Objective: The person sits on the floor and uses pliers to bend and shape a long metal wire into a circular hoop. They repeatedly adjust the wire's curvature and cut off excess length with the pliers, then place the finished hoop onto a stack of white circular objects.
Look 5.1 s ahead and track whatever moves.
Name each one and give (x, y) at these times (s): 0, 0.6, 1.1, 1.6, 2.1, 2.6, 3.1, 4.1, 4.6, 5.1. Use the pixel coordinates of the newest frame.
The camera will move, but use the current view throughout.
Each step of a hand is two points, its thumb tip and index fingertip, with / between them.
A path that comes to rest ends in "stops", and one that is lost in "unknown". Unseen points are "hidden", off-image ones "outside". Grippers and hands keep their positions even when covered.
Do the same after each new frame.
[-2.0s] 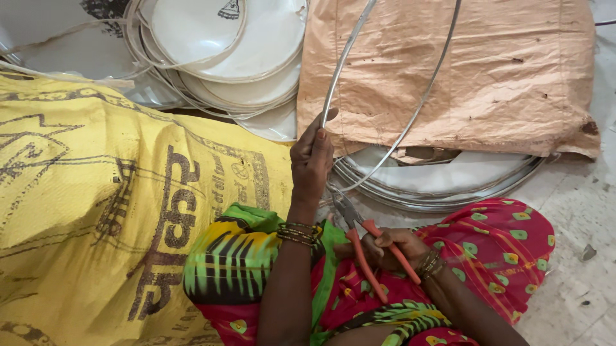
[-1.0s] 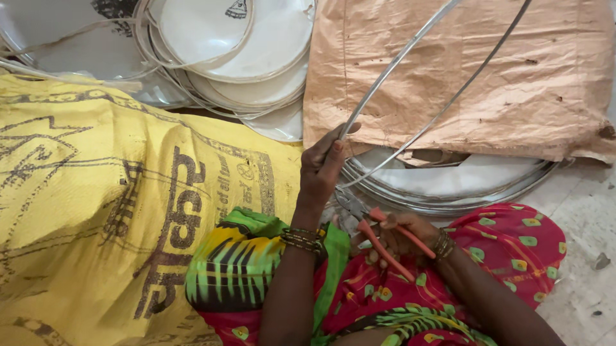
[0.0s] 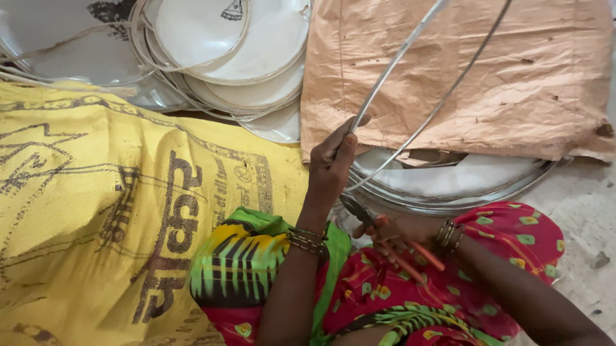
silver metal hoop: (424, 82) (407, 81) (410, 87) (406, 87) (416, 80) (420, 82) (421, 86) (422, 86) (441, 85) (481, 101)
orange-handled pliers: (387, 236) (399, 250) (404, 260) (417, 266) (450, 269) (432, 271) (429, 256) (431, 258) (445, 256) (478, 278)
left hand: (355, 137)/(364, 117) (368, 114)/(371, 91) (385, 114)/(385, 91) (382, 98)/(382, 74) (395, 90)/(396, 65) (405, 82)/(404, 55) (404, 83)/(404, 58) (403, 82)/(391, 60) (415, 48)/(413, 37) (470, 41)/(476, 40)
right hand: (374, 239)/(358, 238) (386, 253)/(370, 242) (403, 260)/(396, 250) (426, 270)/(421, 282) (459, 291)/(432, 281) (449, 289)/(425, 283) (447, 271)/(428, 270) (445, 272)/(433, 268) (451, 274)/(440, 270) (486, 295)/(473, 289)

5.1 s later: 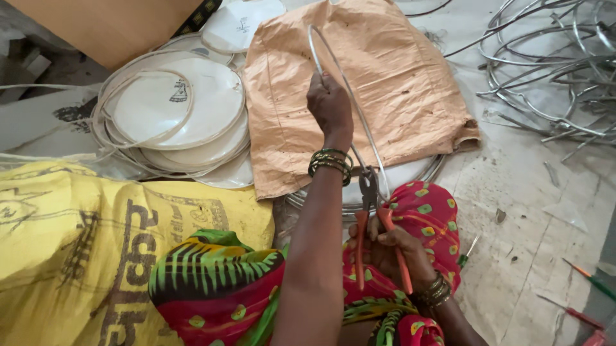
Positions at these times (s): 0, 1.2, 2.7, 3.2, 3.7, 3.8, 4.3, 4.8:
silver metal hoop: (348, 111) (371, 112) (360, 117) (372, 108) (363, 107) (365, 103) (367, 102) (314, 112)
orange-handled pliers: (375, 226) (392, 260) (381, 264) (377, 265) (387, 249) (391, 245) (388, 243) (420, 248)
left hand: (324, 75)/(330, 74) (367, 98)/(361, 86) (350, 107)/(346, 95) (369, 119)/(361, 104) (357, 110)/(351, 99) (360, 107)/(355, 99) (362, 96)/(358, 90) (259, 116)/(261, 110)
right hand: (383, 237)/(376, 237) (408, 270)/(400, 271) (390, 273)/(356, 254) (392, 278)/(358, 253) (393, 257)/(365, 238) (398, 256)/(369, 232) (395, 254)/(365, 236) (420, 262)/(403, 231)

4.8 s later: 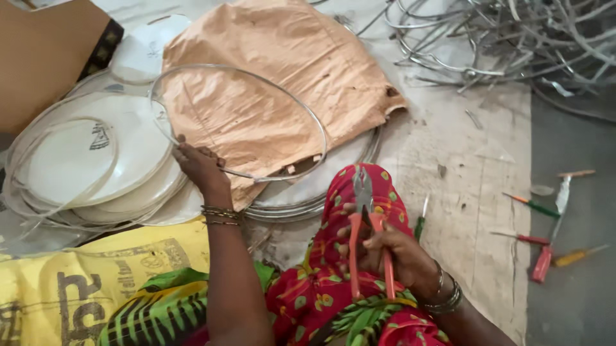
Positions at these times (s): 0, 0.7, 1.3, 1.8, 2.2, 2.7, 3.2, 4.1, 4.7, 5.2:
silver metal hoop: (239, 123) (231, 118) (225, 121) (223, 121) (223, 116) (225, 112) (232, 107) (252, 95) (271, 115) (252, 119)
orange-handled pliers: (367, 229) (341, 231) (309, 229) (307, 228) (306, 223) (307, 223) (310, 227) (312, 217) (315, 247) (326, 240)
left hand: (181, 143)/(183, 136) (181, 126)/(183, 113) (191, 130)/(192, 115) (189, 129)/(191, 113) (198, 129)/(197, 112) (203, 121)/(203, 104) (214, 116)/(212, 98) (245, 96)/(225, 85) (210, 95)/(213, 86) (190, 103)/(195, 97)
right hand: (369, 243)/(350, 216) (331, 238)/(316, 224) (305, 236)/(281, 223) (307, 234)/(288, 231) (303, 227)/(294, 229) (304, 236)/(286, 227) (310, 243)/(288, 224) (304, 219)/(280, 214) (315, 254)/(288, 246) (312, 250)/(296, 239)

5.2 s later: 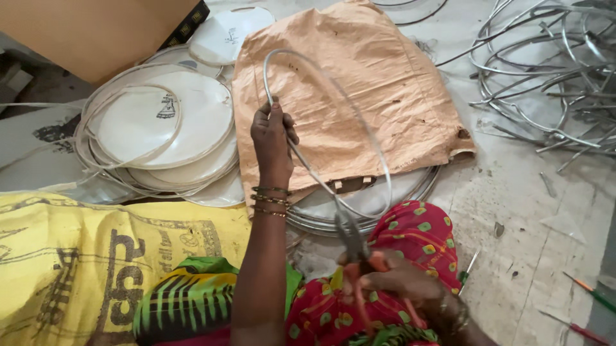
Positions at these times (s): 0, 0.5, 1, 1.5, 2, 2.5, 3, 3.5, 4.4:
silver metal hoop: (328, 133) (306, 206) (303, 209) (296, 212) (295, 210) (301, 218) (317, 153) (329, 181) (315, 180)
orange-handled pliers: (368, 271) (423, 260) (414, 261) (416, 250) (534, 244) (542, 258) stops
small red screwdriver: (575, 329) (575, 329) (575, 329) (575, 329) (575, 329) (575, 329) (575, 329) (572, 325) (359, 191)
left hand: (276, 103)/(280, 99) (296, 135)/(255, 137) (294, 148)/(286, 146) (288, 150)/(278, 148) (299, 172)/(280, 150) (273, 197)/(255, 179) (290, 166)/(278, 157) (303, 162)/(307, 158) (368, 263)/(339, 219)
right hand: (362, 282)/(344, 264) (433, 260)/(413, 247) (420, 260)/(404, 232) (417, 236)/(416, 239) (531, 234)/(549, 225) (574, 263)/(581, 256) (493, 303)/(496, 294) (581, 326)/(585, 326) (346, 201)/(340, 173)

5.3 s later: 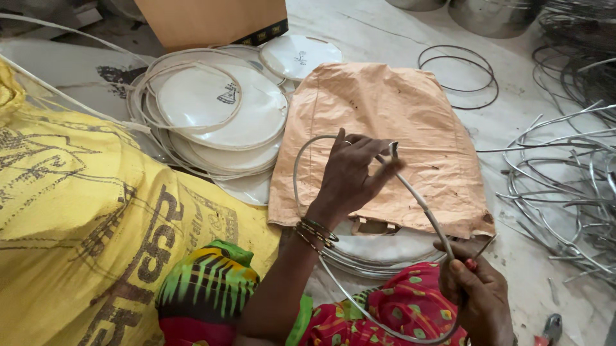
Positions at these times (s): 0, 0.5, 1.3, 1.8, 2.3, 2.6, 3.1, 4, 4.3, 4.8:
silver metal hoop: (377, 238) (376, 237) (351, 239) (345, 242) (348, 240) (348, 241) (348, 241) (358, 242) (356, 238) (359, 242)
small red screwdriver: (474, 261) (470, 258) (411, 207) (410, 210) (406, 207) (405, 207) (404, 205) (388, 197) (368, 200) (385, 183)
left hand: (404, 166)/(387, 148) (374, 136)/(357, 111) (349, 168)/(343, 168) (352, 171)/(344, 172) (354, 173)/(346, 173) (353, 173)/(346, 173) (354, 173)/(346, 172) (353, 186)/(339, 174) (347, 183)/(334, 175) (352, 174)/(340, 170)
right hand: (456, 263)/(440, 246) (452, 263)/(437, 245) (421, 235)/(419, 203) (410, 228)/(415, 204) (411, 226)/(411, 202) (407, 226)/(409, 201) (411, 227)/(406, 200) (395, 199)/(392, 209) (378, 203)/(374, 222) (394, 183)/(392, 185)

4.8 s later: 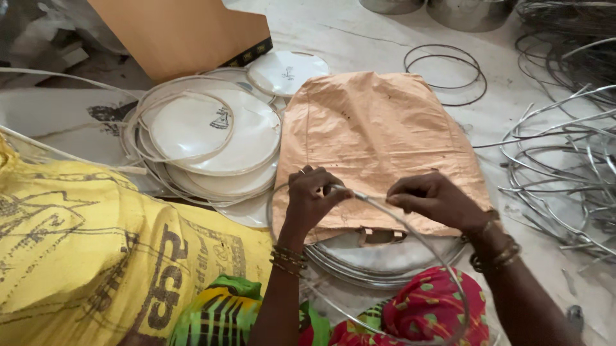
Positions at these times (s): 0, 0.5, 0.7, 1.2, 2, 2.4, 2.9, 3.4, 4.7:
silver metal hoop: (369, 264) (354, 254) (352, 254) (351, 257) (364, 273) (363, 273) (359, 265) (352, 260) (359, 274)
small red screwdriver: (387, 200) (365, 198) (358, 197) (358, 202) (382, 220) (386, 212) (391, 200) (370, 206) (386, 213)
left hand: (353, 195)/(340, 192) (344, 179)/(332, 179) (341, 178)/(331, 177) (340, 178)/(329, 177) (350, 210)/(337, 202) (355, 224)/(344, 211) (354, 189)/(343, 187) (347, 182)/(337, 182) (351, 213)/(343, 198)
right hand: (396, 200)/(394, 201) (362, 199)/(371, 199) (357, 201)/(367, 203) (355, 202)/(361, 204) (386, 222)/(401, 232) (373, 234)/(374, 258) (392, 210)/(397, 200) (371, 214)/(374, 207) (386, 226)/(388, 217)

